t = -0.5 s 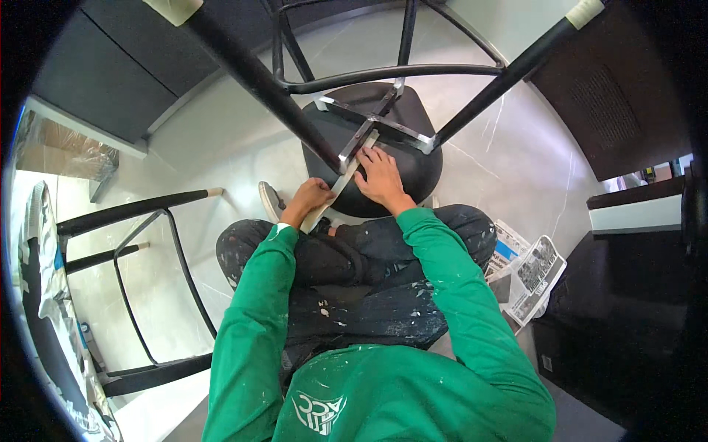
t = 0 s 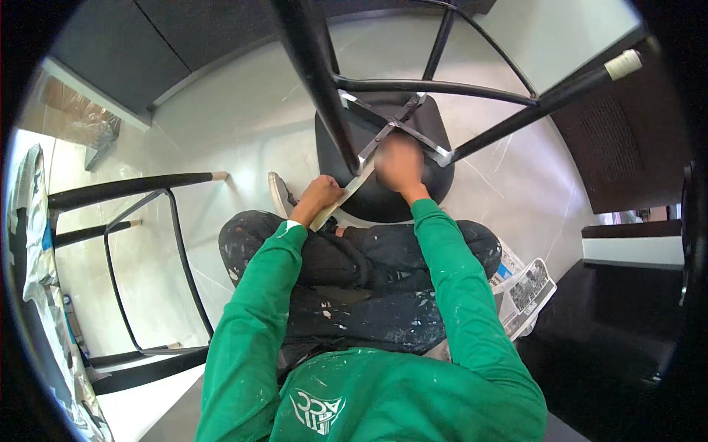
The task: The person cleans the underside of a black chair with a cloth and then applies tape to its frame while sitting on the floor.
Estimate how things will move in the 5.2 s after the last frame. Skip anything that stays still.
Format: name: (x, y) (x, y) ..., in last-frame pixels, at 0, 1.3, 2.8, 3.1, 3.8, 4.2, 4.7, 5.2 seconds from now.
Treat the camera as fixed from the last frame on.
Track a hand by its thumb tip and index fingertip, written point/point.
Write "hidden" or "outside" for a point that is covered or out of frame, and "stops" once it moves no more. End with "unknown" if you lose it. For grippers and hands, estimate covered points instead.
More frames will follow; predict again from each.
black bar chair with taped feet: (393, 123) (380, 128) (396, 127) (393, 128) (426, 129) (446, 140) (439, 144) (430, 136)
roll of masking tape: (321, 219) (337, 208) (360, 212) (367, 221) (400, 228) (423, 238) (408, 242) (416, 247)
left hand: (344, 193)/(334, 194) (345, 193)/(341, 189) (373, 192)/(365, 195) (376, 201)/(369, 203) (408, 206)/(403, 210) (425, 215)/(421, 217) (415, 224)/(415, 226) (418, 228)/(417, 228)
right hand: (383, 158)/(389, 141) (327, 135)/(344, 133) (375, 79)/(393, 81) (385, 95)/(392, 100) (434, 116)/(432, 127) (421, 127)/(427, 125) (415, 157)/(426, 154) (443, 220)/(446, 223)

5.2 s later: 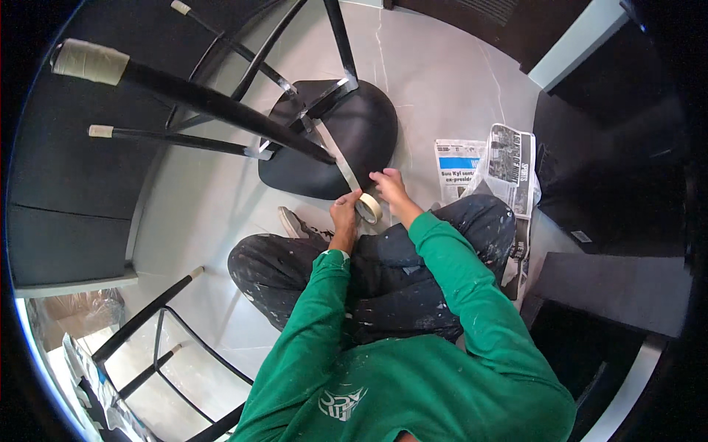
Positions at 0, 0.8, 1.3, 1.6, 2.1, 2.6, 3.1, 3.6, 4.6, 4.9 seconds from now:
roll of masking tape: (368, 208) (369, 206) (371, 212) (362, 217) (367, 221) (367, 221) (386, 191) (384, 191) (388, 171) (374, 108)
left hand: (357, 192)/(357, 193) (356, 191)/(354, 196) (355, 191)/(354, 195) (357, 192)/(356, 194) (358, 192)/(357, 194) (359, 193)/(358, 194) (363, 195)/(358, 198) (350, 197)/(348, 199) (350, 187)/(350, 189) (340, 181)/(352, 182)
right hand: (370, 170)/(379, 168) (359, 182)/(363, 187) (355, 197)/(362, 197) (357, 197)/(363, 198) (360, 195)/(365, 197) (359, 199)/(363, 201) (380, 192)/(383, 184) (380, 190)/(383, 182) (386, 166)/(396, 150) (354, 110)/(366, 96)

